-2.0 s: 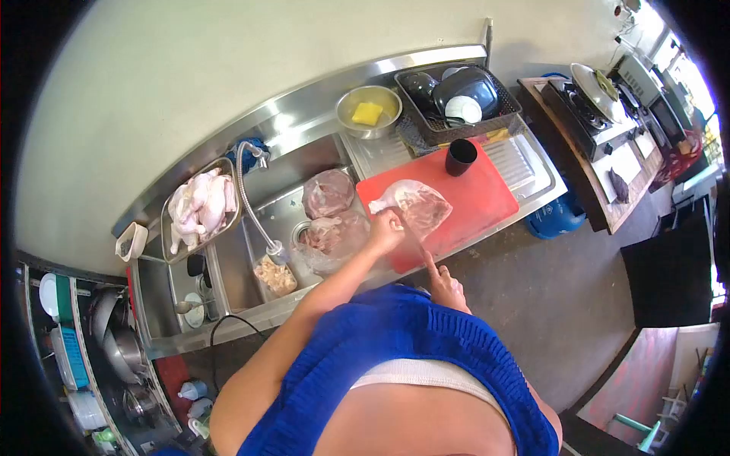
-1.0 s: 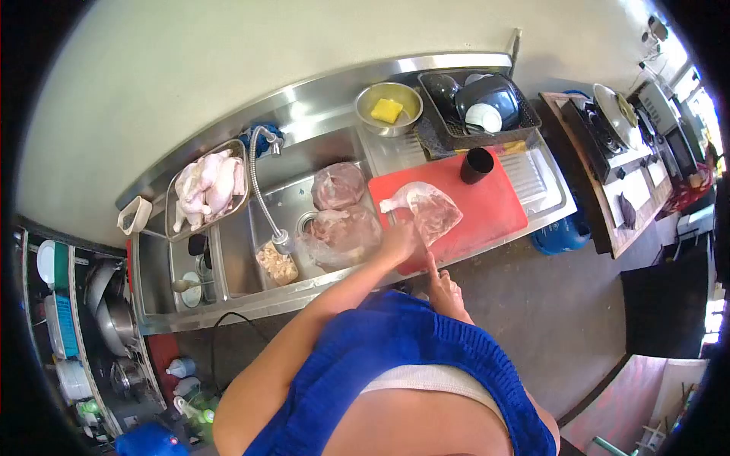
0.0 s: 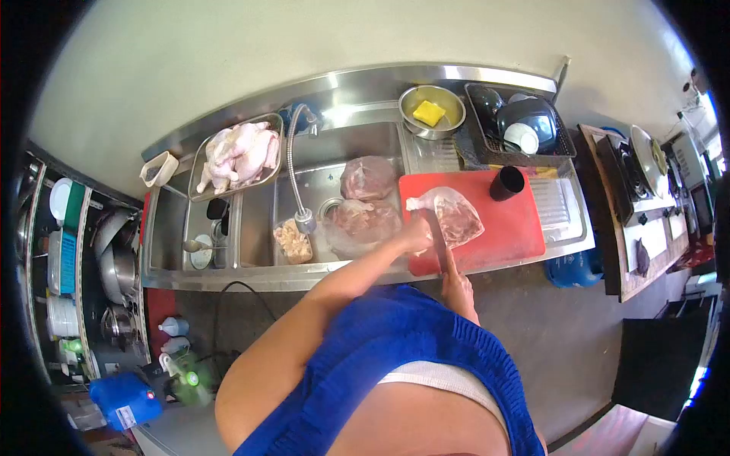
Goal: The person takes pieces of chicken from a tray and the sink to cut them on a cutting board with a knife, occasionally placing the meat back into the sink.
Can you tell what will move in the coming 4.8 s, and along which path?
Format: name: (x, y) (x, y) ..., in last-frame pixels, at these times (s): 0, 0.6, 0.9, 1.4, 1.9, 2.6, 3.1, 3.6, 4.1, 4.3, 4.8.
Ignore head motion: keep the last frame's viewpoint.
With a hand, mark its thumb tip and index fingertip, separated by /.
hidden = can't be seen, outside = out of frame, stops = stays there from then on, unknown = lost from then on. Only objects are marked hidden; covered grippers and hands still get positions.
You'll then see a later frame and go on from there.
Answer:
kitchen knife: (439, 243) (461, 244) (476, 246) (487, 226) (416, 211) (391, 222) (368, 218) (378, 228) (430, 229) (448, 232) (470, 236)
raw chicken leg quarter: (451, 214) (450, 214) (450, 214) (389, 176) (177, 158) (204, 164) stops
small scrap of chicken fat: hidden hidden hidden (369, 149) hidden hidden (247, 206) hidden hidden hidden hidden
left hand: (427, 238)/(427, 238) (418, 203)/(410, 193) (427, 209)/(421, 199) (386, 150)/(379, 136) (158, 128)/(155, 117) (213, 140)/(214, 137) (248, 208)/(259, 196) (248, 188)/(247, 174) (335, 213)/(345, 206) (355, 233)/(358, 226) (365, 236)/(365, 231)
right hand: (445, 274)/(452, 244) (465, 277)/(471, 249) (477, 278)/(488, 252) (476, 264)/(496, 241) (408, 253)/(427, 225) (380, 264)/(398, 239) (359, 256)/(377, 230) (367, 268)/(387, 243) (418, 268)/(438, 244) (439, 272)/(457, 246) (459, 273)/(477, 249)

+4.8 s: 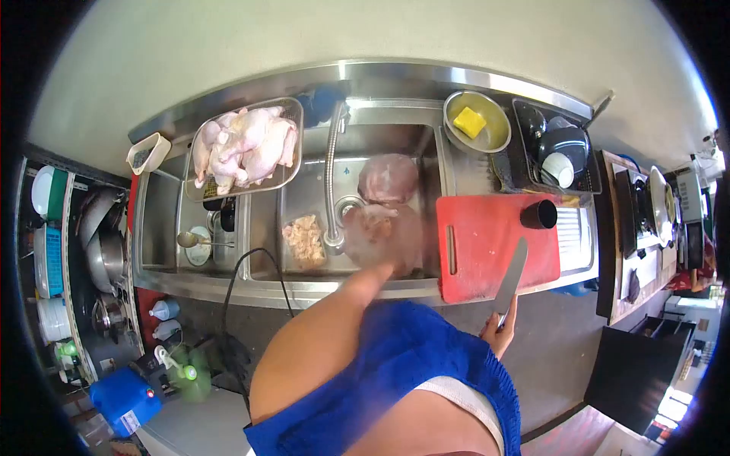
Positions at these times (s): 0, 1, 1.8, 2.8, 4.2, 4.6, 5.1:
kitchen knife: (510, 280) (507, 275) (507, 291) (529, 289) (515, 284) (499, 303) (498, 299)
left hand: (390, 250)/(389, 244) (374, 227)/(368, 222) (382, 239)/(375, 220) (475, 261)/(504, 251) (494, 266)/(492, 257) (499, 262)/(497, 259) (492, 259)/(492, 259)
right hand: (495, 315)/(514, 294) (493, 314)/(511, 292) (493, 326)/(513, 305) (513, 319)/(535, 302) (509, 312)/(524, 293) (488, 331)/(503, 314) (488, 325)/(504, 306)

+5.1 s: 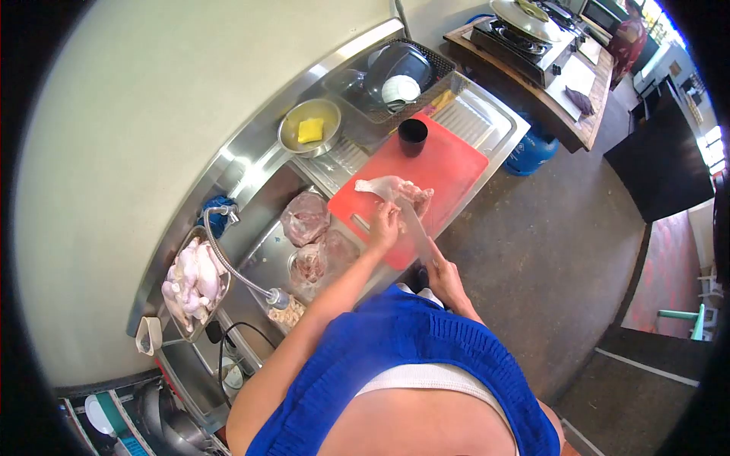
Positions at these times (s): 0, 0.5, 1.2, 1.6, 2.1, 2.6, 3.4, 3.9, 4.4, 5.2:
kitchen knife: (416, 234) (411, 236) (418, 246) (407, 246) (411, 252) (418, 240) (404, 234) (398, 234) (410, 252) (395, 229)
left hand: (395, 208)/(395, 208) (391, 208)/(389, 209) (384, 209)/(389, 209) (389, 217)/(384, 214) (400, 214)/(394, 211) (402, 219)/(394, 215) (392, 219)/(387, 216) (391, 221)/(386, 219) (383, 224)/(379, 221) (384, 227)/(380, 222)
right hand: (430, 260)/(430, 234) (427, 262)/(424, 237) (438, 280)/(436, 252) (421, 274)/(420, 246) (434, 288)/(427, 261) (431, 276)/(432, 250) (414, 276)/(414, 246) (405, 267)/(404, 237) (425, 289)/(426, 262) (405, 265)/(401, 240)

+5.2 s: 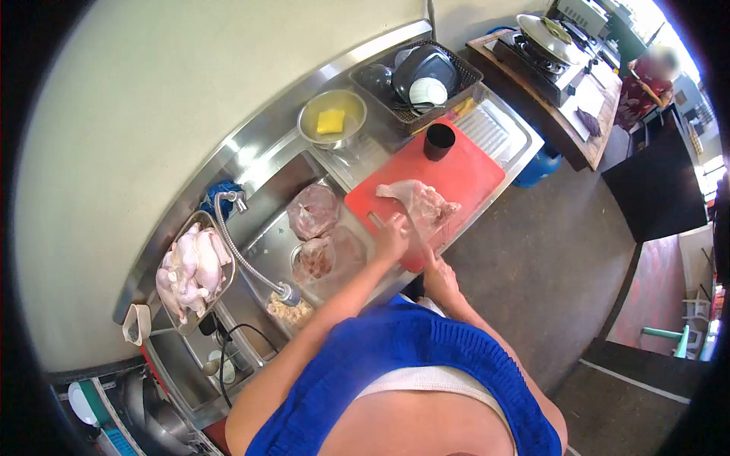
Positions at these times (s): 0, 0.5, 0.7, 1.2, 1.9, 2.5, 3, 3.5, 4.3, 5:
kitchen knife: (419, 231) (413, 226) (416, 236) (413, 233) (411, 242) (416, 248) (411, 242) (413, 254) stops
pale piece of chicken skin and fat: hidden hidden hidden hidden hidden hidden (392, 236) (390, 237) (394, 239) (312, 189)
left hand: (406, 228)/(403, 224) (405, 228)/(403, 224) (405, 228)/(402, 224) (407, 231)/(403, 228) (400, 233)/(397, 228) (400, 228)/(397, 225) (402, 238)/(395, 240) (394, 238)/(394, 230) (401, 237)/(398, 233) (311, 191)/(309, 169)
right hand: (426, 268)/(424, 243) (421, 264)/(420, 237) (430, 275)/(429, 248) (423, 267)/(422, 239) (422, 275)/(423, 247) (430, 282)/(431, 256) (425, 273)/(423, 244) (429, 290)/(428, 262) (441, 298)/(440, 268) (437, 286)/(435, 262)

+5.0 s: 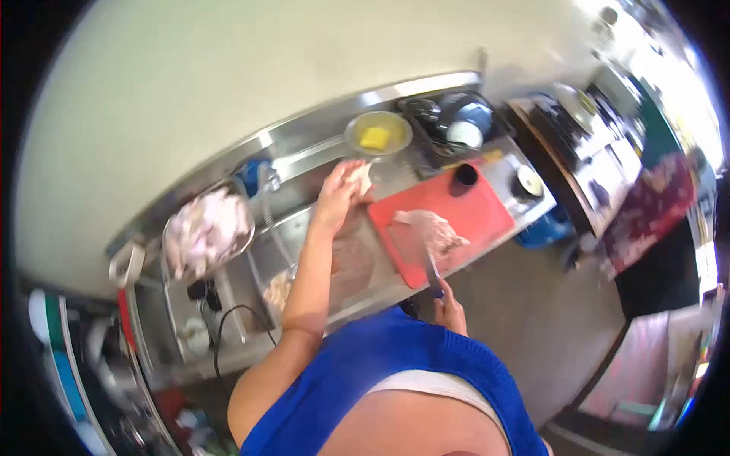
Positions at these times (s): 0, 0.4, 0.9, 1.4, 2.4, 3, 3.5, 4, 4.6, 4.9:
kitchen knife: (429, 266) (420, 246) (411, 238) (455, 249) (470, 363) (469, 362) stops
raw chicken leg quarter: (431, 229) (431, 229) (431, 229) (431, 229) (438, 236) stops
pale piece of chicken skin and fat: (360, 177) (200, 210) hidden hidden hidden hidden hidden hidden hidden hidden
left hand: (359, 178)/(362, 160) (206, 209)/(189, 192) (251, 280)/(245, 273) (300, 183)/(298, 162) (431, 229)/(433, 211) (429, 231)/(427, 220) stops
right hand: (438, 298)/(442, 275) (429, 278)/(431, 253) (423, 268)/(423, 243) (457, 279)/(467, 257) (463, 374)/(463, 376) (457, 377)/(458, 378) stops

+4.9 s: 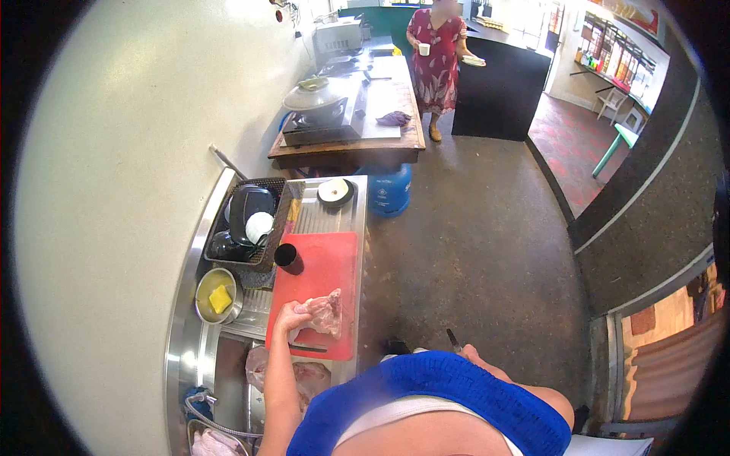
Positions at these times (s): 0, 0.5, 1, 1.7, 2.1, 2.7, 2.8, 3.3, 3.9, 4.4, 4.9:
kitchen knife: (452, 339) (452, 340) (451, 337) (369, 267) (299, 319) (303, 325) (305, 322) (308, 324) (311, 323) (314, 319) (316, 317)
raw chicken leg quarter: (321, 312) (322, 313) (320, 315) (274, 311) (207, 416) outside outside outside stops
left hand: (311, 314)/(304, 308) (311, 315)/(304, 308) (308, 315)/(303, 309) (264, 325)/(255, 308) (206, 437)/(189, 430) outside outside outside (207, 421)/(194, 412) (294, 387)/(291, 383) (295, 381)/(291, 377)
right hand: (460, 353)/(462, 352) (459, 353)/(462, 353) (457, 351)/(459, 351) (377, 292)/(381, 294) (322, 337)/(324, 335) (325, 342)/(326, 340) (328, 341)/(330, 339) (329, 342)/(328, 338) (331, 338)/(335, 339) (335, 335)/(338, 329) (332, 330)/(337, 326)

